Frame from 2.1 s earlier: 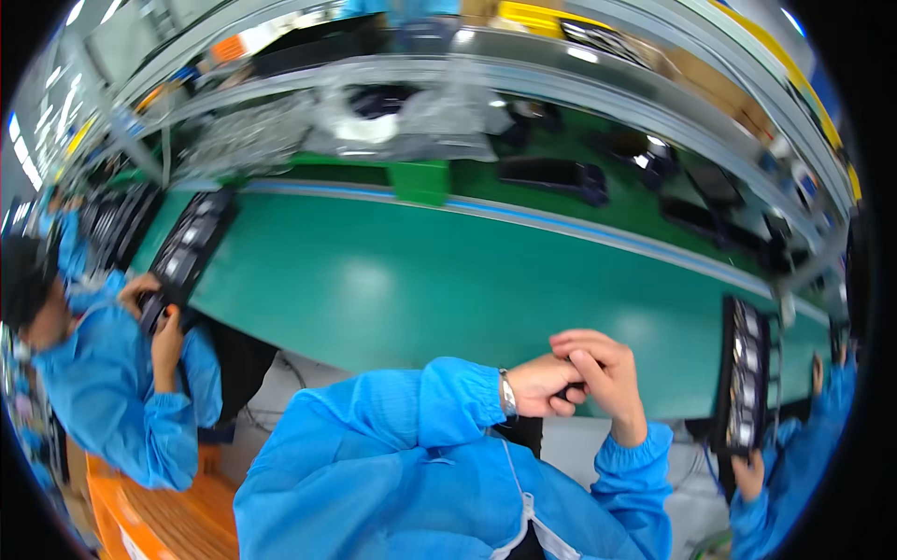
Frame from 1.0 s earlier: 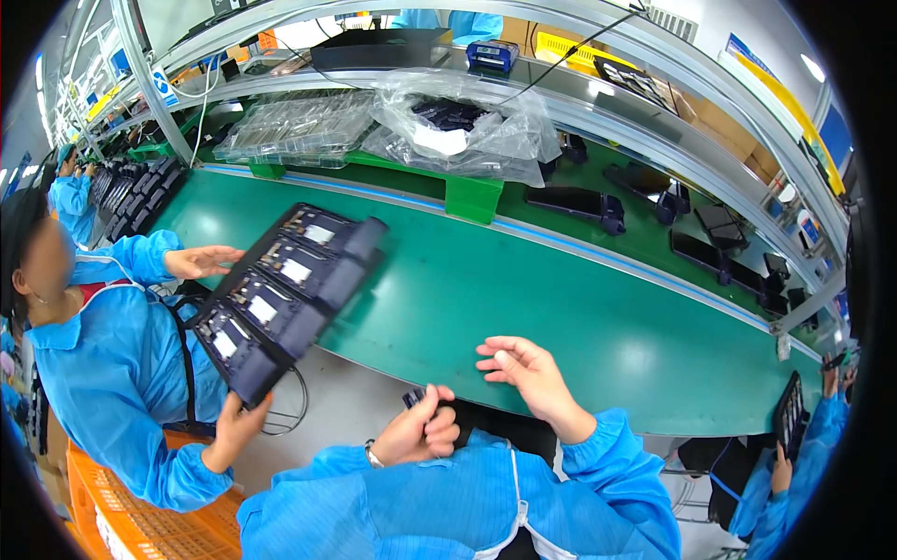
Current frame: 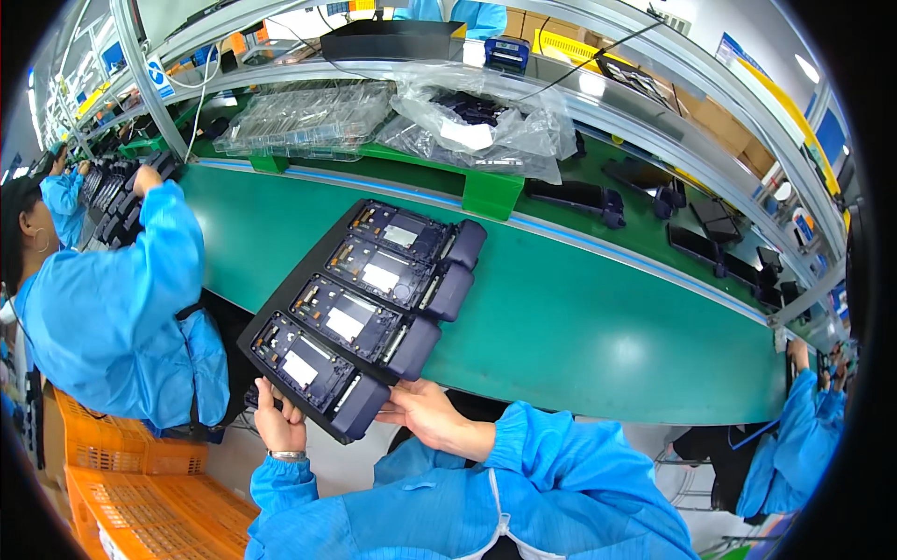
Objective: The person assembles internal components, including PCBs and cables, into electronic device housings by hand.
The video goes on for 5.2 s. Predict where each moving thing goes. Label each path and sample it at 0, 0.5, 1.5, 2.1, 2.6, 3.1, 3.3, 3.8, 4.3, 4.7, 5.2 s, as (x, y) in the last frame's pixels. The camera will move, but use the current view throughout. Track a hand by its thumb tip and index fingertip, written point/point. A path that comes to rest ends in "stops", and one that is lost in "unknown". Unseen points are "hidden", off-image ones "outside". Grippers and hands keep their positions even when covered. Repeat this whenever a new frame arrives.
black tray of device housings: (362, 311) (376, 320) (400, 260) stops
dark purple device housing: (413, 234) (415, 240) (430, 177) (430, 177) (430, 177) (430, 177) (430, 177) (454, 181) (454, 175) stops
dark purple device housing: (397, 277) (409, 281) (413, 219) stops
dark purple device housing: (360, 323) (387, 328) (381, 264) stops
dark purple device housing: (314, 372) (353, 385) (347, 318) stops
bunch of dark plastic strips: (254, 399) (279, 402) (272, 245) (367, 236) (362, 210) (361, 178) (397, 161) (416, 170) (436, 179) (424, 174) (423, 176)
thin dark plastic strip: hidden hidden hidden (396, 242) (411, 227) (512, 199) (538, 195) (518, 178) (529, 170) hidden hidden
left hand: (255, 378)/(273, 388) (297, 398)/(308, 406) (288, 260)/(313, 253) (384, 250)/(408, 257) (385, 231)/(399, 232) (379, 195)/(388, 191) (401, 185)/(405, 170) (434, 206)/(435, 177) (437, 197)/(431, 179) (432, 192)/(428, 174) (433, 193)/(419, 175)
right hand: (385, 386)/(375, 382) (440, 391)/(427, 386) (472, 333)/(471, 320) (406, 230)/(409, 229) (428, 219)/(431, 220) (510, 210)/(514, 209) (540, 185)/(539, 189) (522, 168)/(522, 175) (531, 163)/(530, 167) (490, 171)/(483, 170) (471, 164)/(477, 169)

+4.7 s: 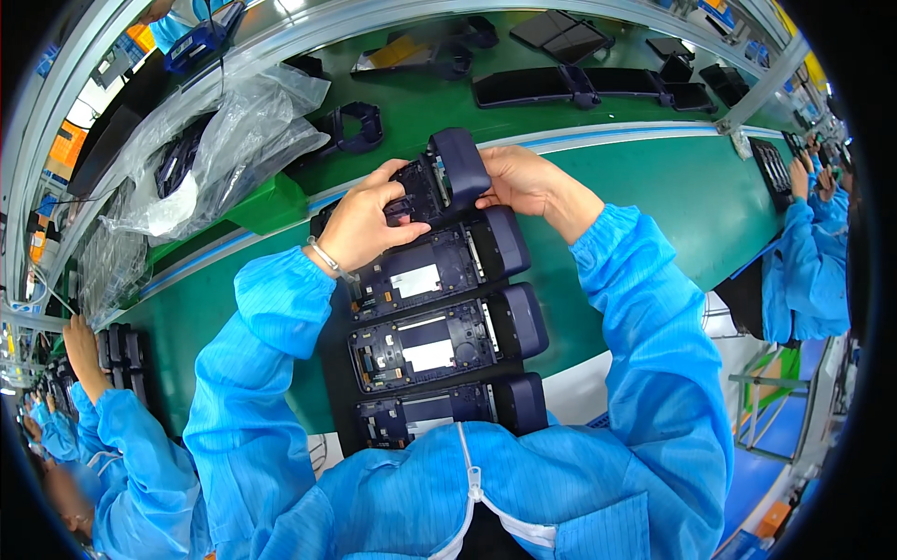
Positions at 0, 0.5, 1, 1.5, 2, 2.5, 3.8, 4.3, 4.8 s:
dark purple device housing: (418, 192) (419, 193) (426, 193) (427, 206) (401, 220) stops
dark purple device housing: (428, 270) (428, 270) (428, 270) (428, 270) (428, 270) (428, 270) (444, 268) stops
bunch of dark plastic strips: (397, 211) (399, 215) (403, 212) (418, 226) (438, 245) (450, 259) (422, 288) (418, 292) (415, 291)
thin dark plastic strip: hidden hidden hidden hidden hidden (467, 253) (534, 237) (521, 218) hidden
left hand: (421, 227)/(400, 209) (423, 228)/(394, 216) (427, 231)/(405, 213) (433, 233)/(415, 202) (483, 260)/(492, 273) (491, 274)/(507, 271) (436, 313)/(408, 285) (437, 312)/(423, 287) (435, 313)/(422, 287)
right hand: (463, 165)/(453, 167) (443, 170)/(445, 171) (464, 181)/(459, 179) (498, 204)/(490, 189) (461, 234)/(454, 229) (480, 230)/(470, 229) (539, 223)/(533, 233) (527, 221)/(518, 228) (483, 248)/(478, 248)

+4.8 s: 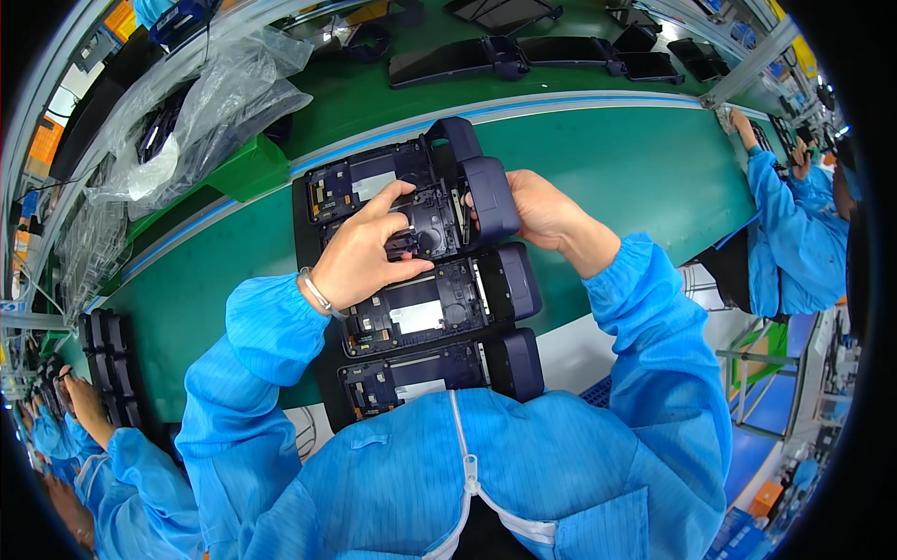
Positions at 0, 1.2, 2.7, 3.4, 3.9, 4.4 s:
dark purple device housing: (432, 224) (426, 231) (405, 243) stops
dark purple device housing: (432, 307) (432, 307) (432, 307) (432, 307) (448, 297) (451, 296)
bunch of dark plastic strips: (402, 244) (396, 248) (420, 242) (331, 272) (424, 319) (417, 324)
thin dark plastic strip: hidden hidden (483, 228) (576, 256) (552, 263) (534, 240)
left hand: (423, 266)/(410, 240) (416, 267)/(406, 241) (461, 253)/(458, 245) (376, 261)/(398, 249) (434, 337)/(414, 307) (437, 338)/(410, 322)
right hand: (471, 199)/(466, 201) (497, 197)/(491, 185) (510, 201)/(499, 208) (572, 266)/(569, 264) (554, 263)/(554, 270) (538, 246)/(535, 247)

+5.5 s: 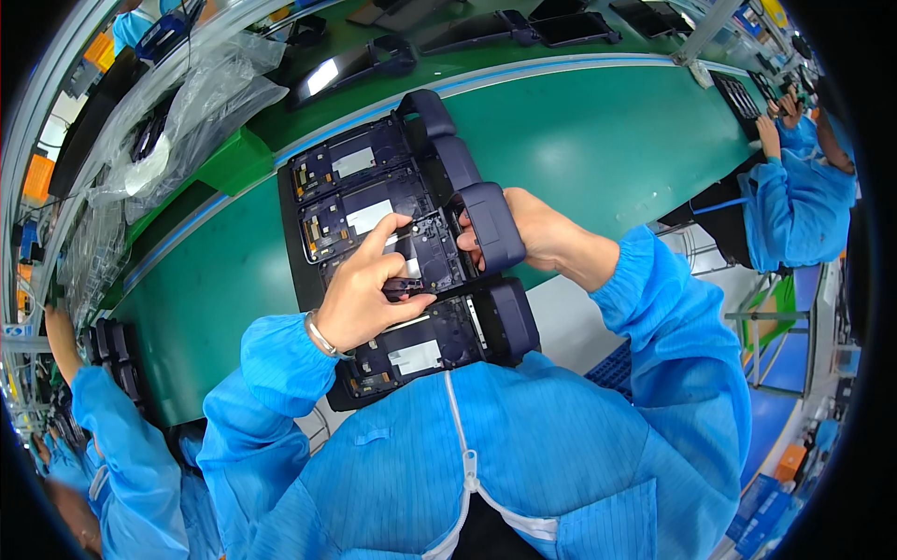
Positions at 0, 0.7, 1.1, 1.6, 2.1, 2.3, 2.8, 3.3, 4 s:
dark purple device housing: (432, 253) (418, 274) stops
dark purple device housing: (432, 342) (432, 342) (432, 342) (432, 342) (432, 342) (432, 342) (432, 342) (451, 340) (451, 343)
bunch of dark plastic strips: (402, 287) (392, 263) (392, 257) (398, 276) (412, 309) (404, 302) (398, 341) (403, 354) (409, 371)
thin dark plastic strip: hidden hidden (448, 246) (478, 262) (475, 284) (486, 286) (541, 259) (521, 278) hidden
left hand: (427, 299)/(398, 287) (427, 271)/(436, 271) (435, 256)/(449, 252) (445, 276)/(444, 256) (442, 283)/(452, 275) (449, 289)/(453, 277) (447, 348)/(434, 317) (430, 382)/(415, 362) (433, 383)/(410, 370)
right hand: (462, 236)/(464, 223) (502, 215)/(490, 188) (468, 215)/(461, 215) (508, 226)/(484, 252) (496, 286)/(478, 277) (501, 289)/(482, 279) (549, 251)/(529, 237) (525, 290)/(519, 287) (507, 311)/(493, 304)

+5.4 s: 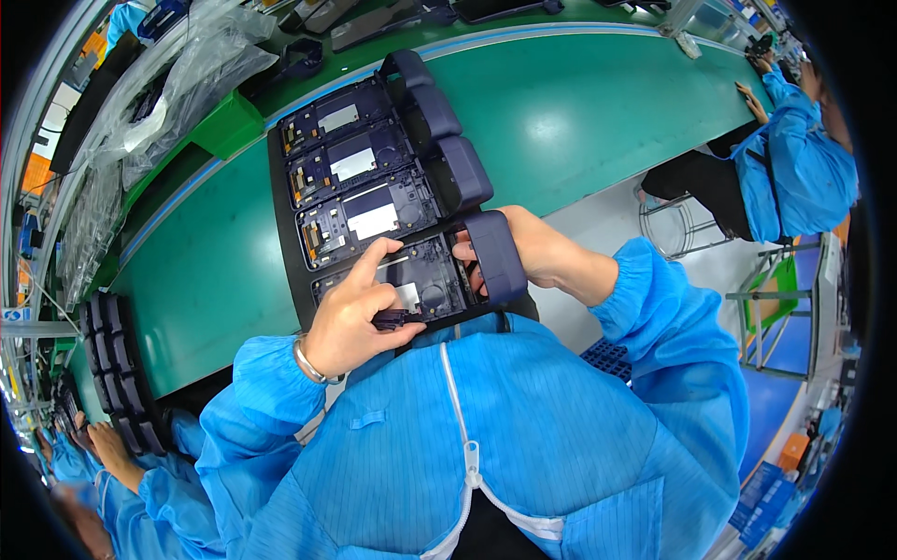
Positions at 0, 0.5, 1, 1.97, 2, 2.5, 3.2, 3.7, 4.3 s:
black tray of device housings: (385, 199) (385, 199) (378, 205) (551, 92) (555, 90) (569, 83) stops
dark purple device housing: (349, 111) (349, 111) (348, 112) (518, 10) (528, 15) (534, 21) (534, 21) hidden hidden
dark purple device housing: (366, 157) (366, 157) (367, 156) (540, 51) (549, 56) (557, 54) (557, 54) hidden hidden
dark purple device housing: (387, 210) (387, 210) (391, 209) (558, 104) (567, 107) (579, 96) (579, 96) hidden hidden
dark purple device housing: (432, 277) (426, 285) (414, 282) (577, 172) (583, 171) (592, 150) (592, 150) hidden hidden
bunch of dark plastic strips: (391, 319) (397, 320) (265, 256) (447, 91) (456, 89) (420, 82) (254, 276) (243, 420) (200, 407)
black tray of device housings: hidden hidden hidden hidden hidden (91, 371) (91, 371) (91, 371) (172, 335)
left hand: (414, 329)/(387, 317) (413, 328)/(390, 317) (286, 251)/(285, 233) (443, 107)/(458, 99) (463, 103)/(478, 97) (423, 74)/(432, 70) (251, 260)/(264, 268) (239, 408)/(239, 404) (200, 411)/(201, 402)
right hand: (456, 248)/(457, 241) (530, 288)/(516, 266) (489, 299)/(479, 277) (594, 194)/(595, 184) (608, 196)/(606, 185) (570, 199)/(591, 188) (260, 251)/(260, 218) (218, 365)/(222, 360) (192, 360)/(191, 359)

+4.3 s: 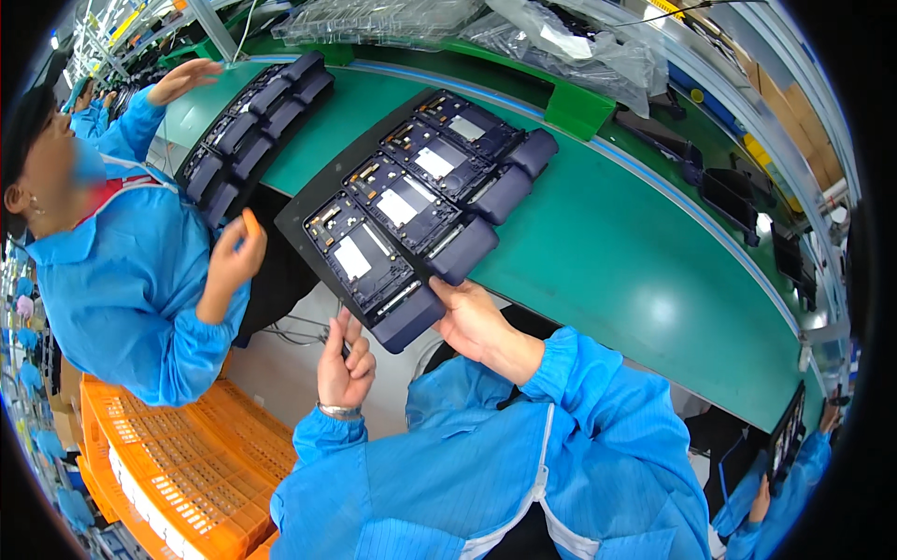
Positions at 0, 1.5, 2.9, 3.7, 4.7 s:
bunch of dark plastic strips: (341, 316) (297, 274) (459, 33) (458, 48) (465, 56)
black tray of device housings: (413, 207) (424, 190) (414, 143) stops
thin dark plastic strip: hidden hidden hidden (497, 76) (592, 71)
left hand: (334, 321)/(350, 313) (311, 281)/(319, 287) (488, 34)/(499, 60) (492, 68)/(489, 82) (471, 80)/(491, 47)
right hand: (431, 277)/(421, 269) (502, 236)/(526, 224) (580, 42)/(582, 56) (511, 58)/(509, 69) (600, 62)/(594, 73)

